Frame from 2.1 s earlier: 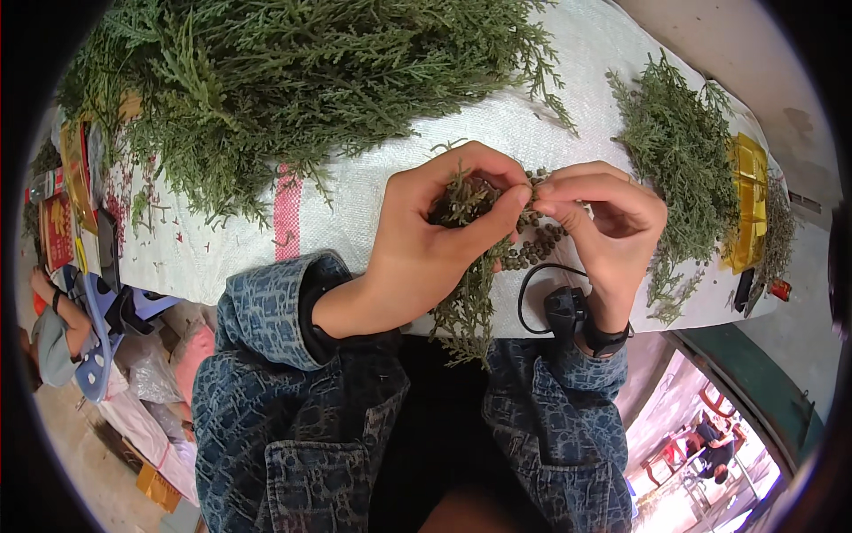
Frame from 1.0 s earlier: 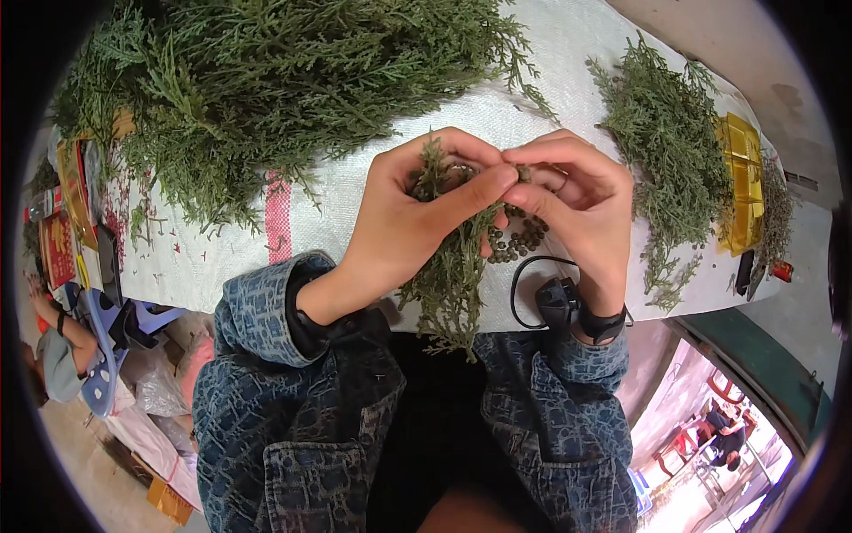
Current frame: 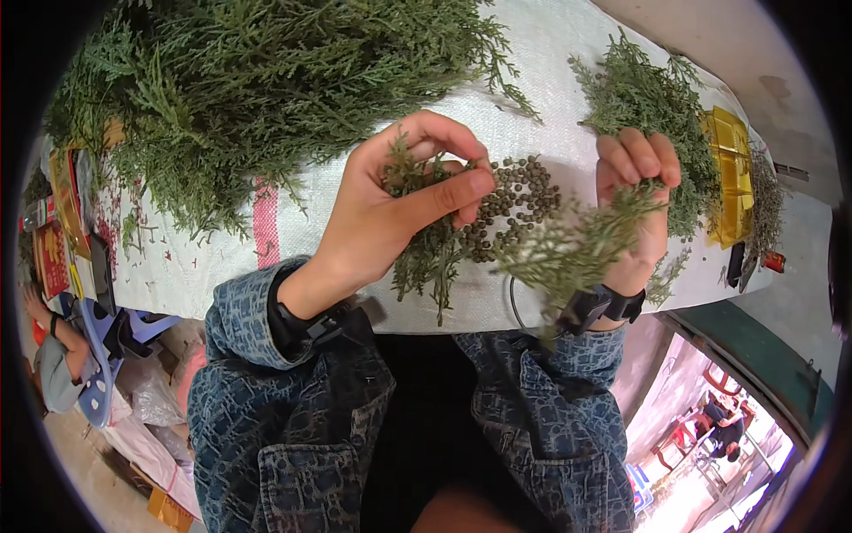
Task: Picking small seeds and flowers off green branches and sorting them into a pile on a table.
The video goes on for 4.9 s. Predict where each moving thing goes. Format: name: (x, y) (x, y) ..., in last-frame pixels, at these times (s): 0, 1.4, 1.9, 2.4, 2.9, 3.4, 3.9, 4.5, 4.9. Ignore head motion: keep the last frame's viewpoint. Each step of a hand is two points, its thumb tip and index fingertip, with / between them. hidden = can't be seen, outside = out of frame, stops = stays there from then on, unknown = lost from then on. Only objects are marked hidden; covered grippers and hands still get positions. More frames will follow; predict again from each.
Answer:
small bunch of green cypress sprigs: (426, 233) (429, 225) (432, 237) (430, 238) (441, 240) (442, 246) (445, 246) (431, 235) (440, 237)
green cypress sprig: hidden hidden hidden hidden (462, 249) (462, 251) (464, 251) (496, 219) hidden
left hand: (481, 178)/(477, 161) (459, 143)/(477, 135) (470, 151)/(487, 144) (471, 158)/(488, 150) (481, 172)/(475, 154) (481, 173)/(442, 167) (488, 181)/(449, 166) (463, 150)/(466, 129) (468, 163)/(463, 142)
right hand: (681, 187)/(673, 181) (572, 147)/(575, 132) (547, 167)/(542, 155) (565, 165)/(559, 146) (509, 197)/(513, 176) (512, 188)/(514, 166) (507, 188)/(511, 167) (565, 193)/(562, 159) (705, 166)/(706, 155)

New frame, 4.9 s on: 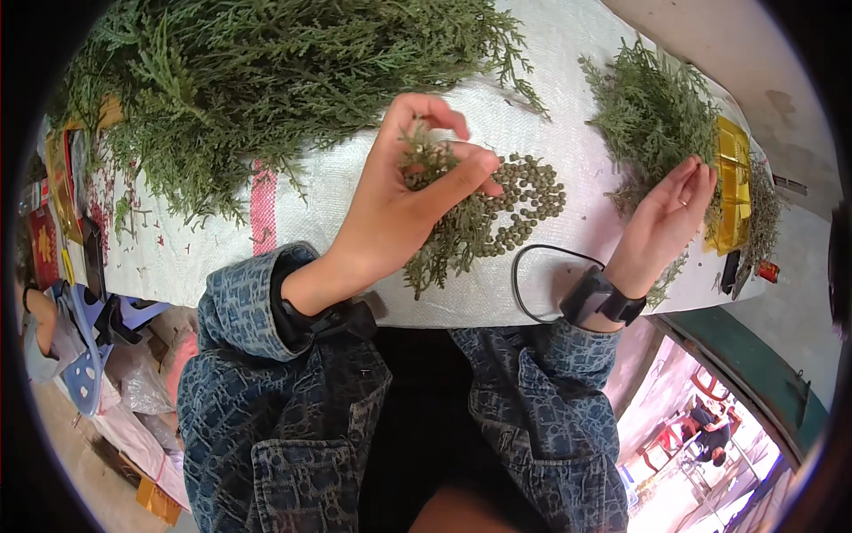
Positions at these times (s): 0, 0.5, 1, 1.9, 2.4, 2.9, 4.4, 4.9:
small bunch of green cypress sprigs: (446, 229) (445, 242) (449, 247) (459, 241) (455, 223) (450, 205) (455, 209) (448, 207)
left hand: (479, 155)/(475, 133) (499, 197)/(482, 164) (505, 219)/(501, 182) (510, 203)/(519, 193) (509, 207)/(511, 199) (504, 217)/(501, 208) stops
right hand: (709, 174)/(711, 163) (726, 192)/(728, 189) (518, 208)/(525, 190) (537, 199)/(543, 180) (542, 197)/(548, 189) (530, 214)/(538, 193) (517, 215)/(524, 198) (530, 210)/(532, 169)

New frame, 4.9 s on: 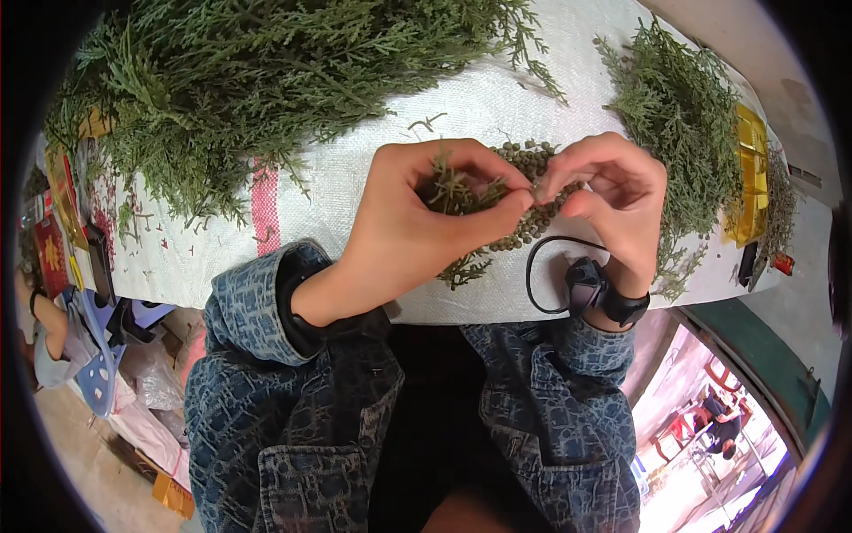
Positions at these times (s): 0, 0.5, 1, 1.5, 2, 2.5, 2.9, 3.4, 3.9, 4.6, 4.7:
small bunch of green cypress sprigs: (459, 200) (444, 218) (437, 214) (438, 223) (441, 215) (449, 211) (449, 203) (458, 182) stops
left hand: (523, 208)/(520, 195) (517, 169)/(518, 177) (479, 137)/(491, 181) (465, 165)/(468, 148) (491, 155)/(493, 140) (501, 157)/(501, 139) (501, 163)/(504, 153) (510, 164)/(512, 158) (507, 167)/(507, 159) (514, 170)/(516, 162) (514, 170)/(516, 161)
right hand: (548, 203)/(551, 159) (558, 193)/(556, 163) (720, 163)/(714, 152) (721, 165)/(733, 160) (557, 148)/(559, 132) (566, 148)/(566, 133) (572, 161)/(573, 136) (538, 173)/(537, 149) (534, 178)/(535, 157) (528, 173)/(529, 158) (528, 173)/(529, 158)

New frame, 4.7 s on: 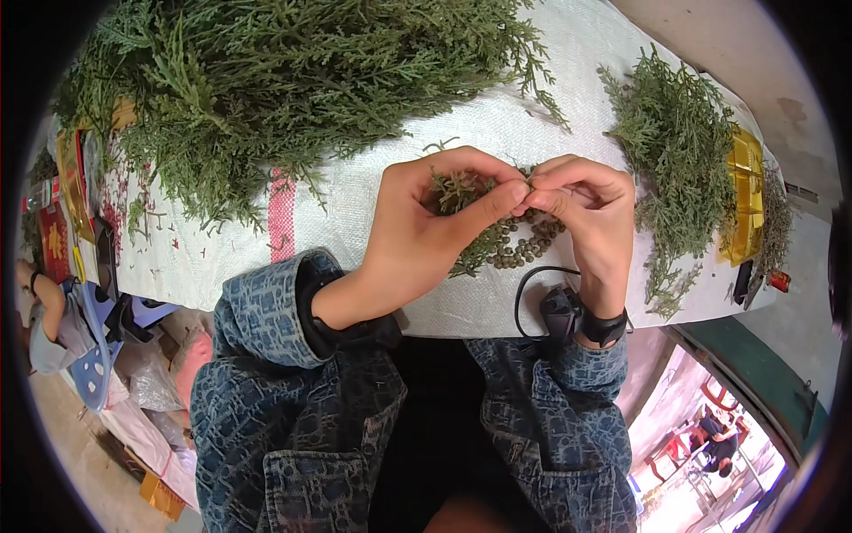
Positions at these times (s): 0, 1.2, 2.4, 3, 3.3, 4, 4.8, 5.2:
small bunch of green cypress sprigs: (463, 207) (444, 238) (477, 237) (484, 238) (480, 236) (465, 224) (467, 223) (466, 210)
left hand: (518, 193)/(520, 185) (495, 156)/(478, 212) (501, 198)/(531, 217) (511, 180)/(517, 209) (508, 177)/(530, 210) (515, 194)/(520, 182) (522, 202)/(528, 187) (520, 206)/(521, 192)
right hand: (530, 196)/(532, 182) (736, 201)/(730, 188) (635, 156)/(640, 145) (568, 209)/(590, 185) (563, 205)/(585, 186) (540, 215)/(567, 195) (552, 205)/(598, 211) (545, 204)/(601, 217)

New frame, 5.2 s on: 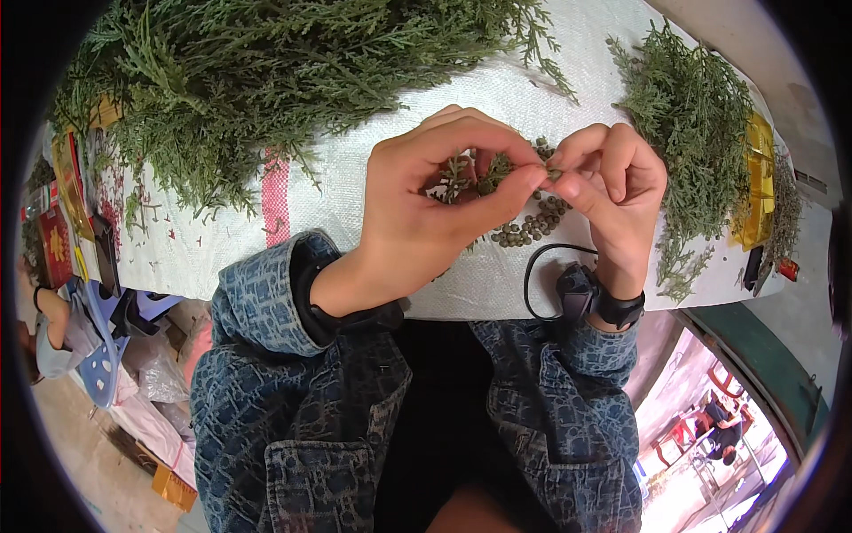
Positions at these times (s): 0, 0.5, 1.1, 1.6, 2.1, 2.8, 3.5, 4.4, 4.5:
small bunch of green cypress sprigs: (466, 184) (469, 183) (444, 244) (448, 215) (459, 223) (482, 215) (475, 221) (482, 224) (482, 223)
green cypress sprig: (495, 173) (495, 175) (529, 188) hidden hidden hidden hidden hidden hidden
left hand: (524, 179)/(525, 163) (529, 180)/(528, 169) (517, 138)/(534, 148) (460, 133)/(475, 132) (470, 145)/(475, 133) (514, 149)/(528, 130) (521, 186)/(505, 136) (528, 189)/(497, 140) (528, 192)/(496, 142)
right hand: (551, 177)/(612, 192) (545, 171)/(611, 202) (587, 187)/(637, 200) (758, 196)/(753, 201) (628, 122)/(642, 109) (590, 147)/(590, 135) (557, 180)/(558, 160) (551, 186)/(556, 173) (549, 191)/(552, 178)

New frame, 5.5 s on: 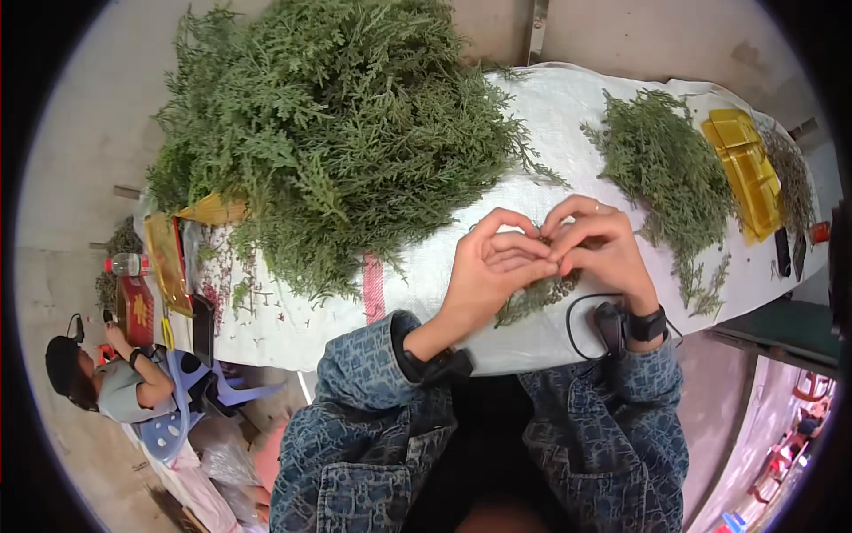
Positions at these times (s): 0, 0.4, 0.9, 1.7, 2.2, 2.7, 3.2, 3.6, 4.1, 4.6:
leafy green cypress branch: hidden hidden hidden (262, 11) outside hidden hidden hidden outside (347, 198)
short green cypress sprig: hidden hidden hidden hidden hidden hidden hidden (492, 246) (492, 246) (528, 217)
left hand: (546, 269)/(533, 237) (532, 249)/(526, 220) (348, 53)/(316, 1) (263, 14)/(269, 22) (181, 15)/(195, 5) unknown
right hand: (557, 270)/(551, 252) (717, 183)/(715, 171) (724, 169)/(725, 165) (722, 191)/(731, 188) (695, 154)/(704, 138) (620, 167)/(621, 157) (651, 158)/(658, 151) (520, 253)/(509, 182) (549, 235)/(540, 207) (563, 231)/(559, 198)

